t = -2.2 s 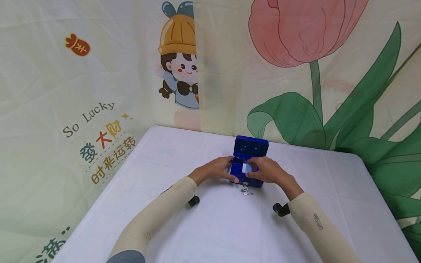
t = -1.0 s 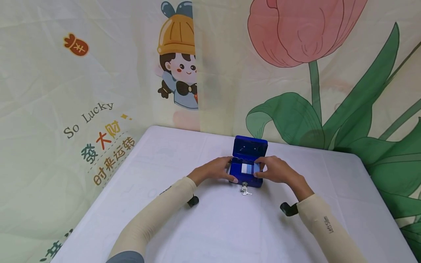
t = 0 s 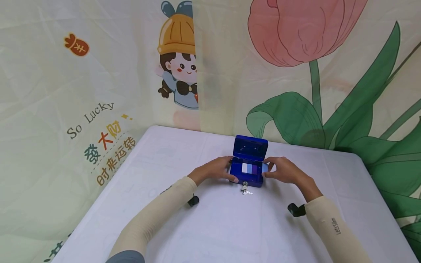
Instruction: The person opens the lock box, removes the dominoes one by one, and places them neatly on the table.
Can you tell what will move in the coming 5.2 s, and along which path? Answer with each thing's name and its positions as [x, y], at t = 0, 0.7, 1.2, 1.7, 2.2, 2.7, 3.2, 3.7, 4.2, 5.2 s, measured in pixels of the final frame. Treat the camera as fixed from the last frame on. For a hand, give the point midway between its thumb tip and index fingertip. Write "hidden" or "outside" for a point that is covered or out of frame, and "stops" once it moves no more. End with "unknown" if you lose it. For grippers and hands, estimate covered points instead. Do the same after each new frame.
blue domino: [265, 168] [268, 169] [268, 173] [267, 175] [266, 176] [266, 176] [267, 176] [266, 176] [266, 176] [266, 180]
right hand: [251, 169] [254, 170] [254, 174] [253, 176] [253, 177] [253, 177] [253, 177] [253, 177] [253, 177] [252, 170]

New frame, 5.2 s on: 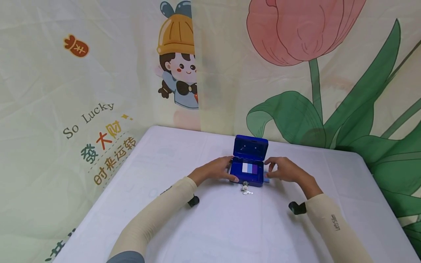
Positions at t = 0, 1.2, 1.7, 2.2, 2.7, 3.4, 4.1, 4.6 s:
white domino: [245, 167] [245, 167] [244, 167] [244, 167] [242, 169] [236, 170] stops
right hand: [252, 170] [235, 169] [233, 169] [232, 169] [230, 170] [224, 171] stops

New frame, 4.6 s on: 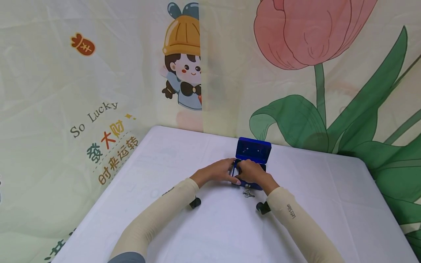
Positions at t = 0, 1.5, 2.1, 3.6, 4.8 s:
white domino: [236, 172] [237, 171] [239, 169] [244, 169] [250, 168]
right hand: [224, 174] [224, 173] [225, 170] [231, 170] [236, 169]

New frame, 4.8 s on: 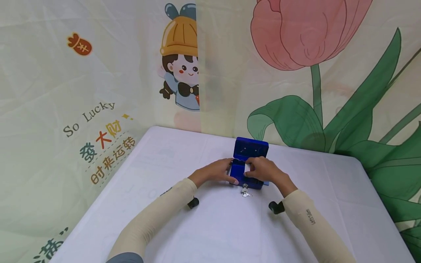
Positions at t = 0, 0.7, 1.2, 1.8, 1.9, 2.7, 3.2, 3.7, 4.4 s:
white domino: [247, 168] [252, 168] [256, 167] [261, 168] [262, 168] [265, 169] [267, 170] [268, 171] [272, 174]
right hand: [234, 169] [238, 168] [242, 168] [248, 168] [249, 169] [251, 170] [254, 171] [254, 172] [258, 175]

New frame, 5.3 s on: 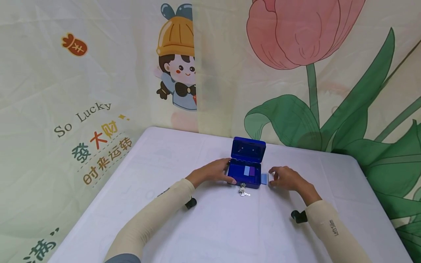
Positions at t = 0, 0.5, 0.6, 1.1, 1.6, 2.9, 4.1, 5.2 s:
light blue domino: [247, 170] [247, 170] [247, 170] [247, 170] [247, 170] [247, 170] [247, 170] [239, 173]
right hand: [257, 179] [258, 180] [257, 180] [257, 181] [258, 181] [256, 178] [239, 170] [229, 173]

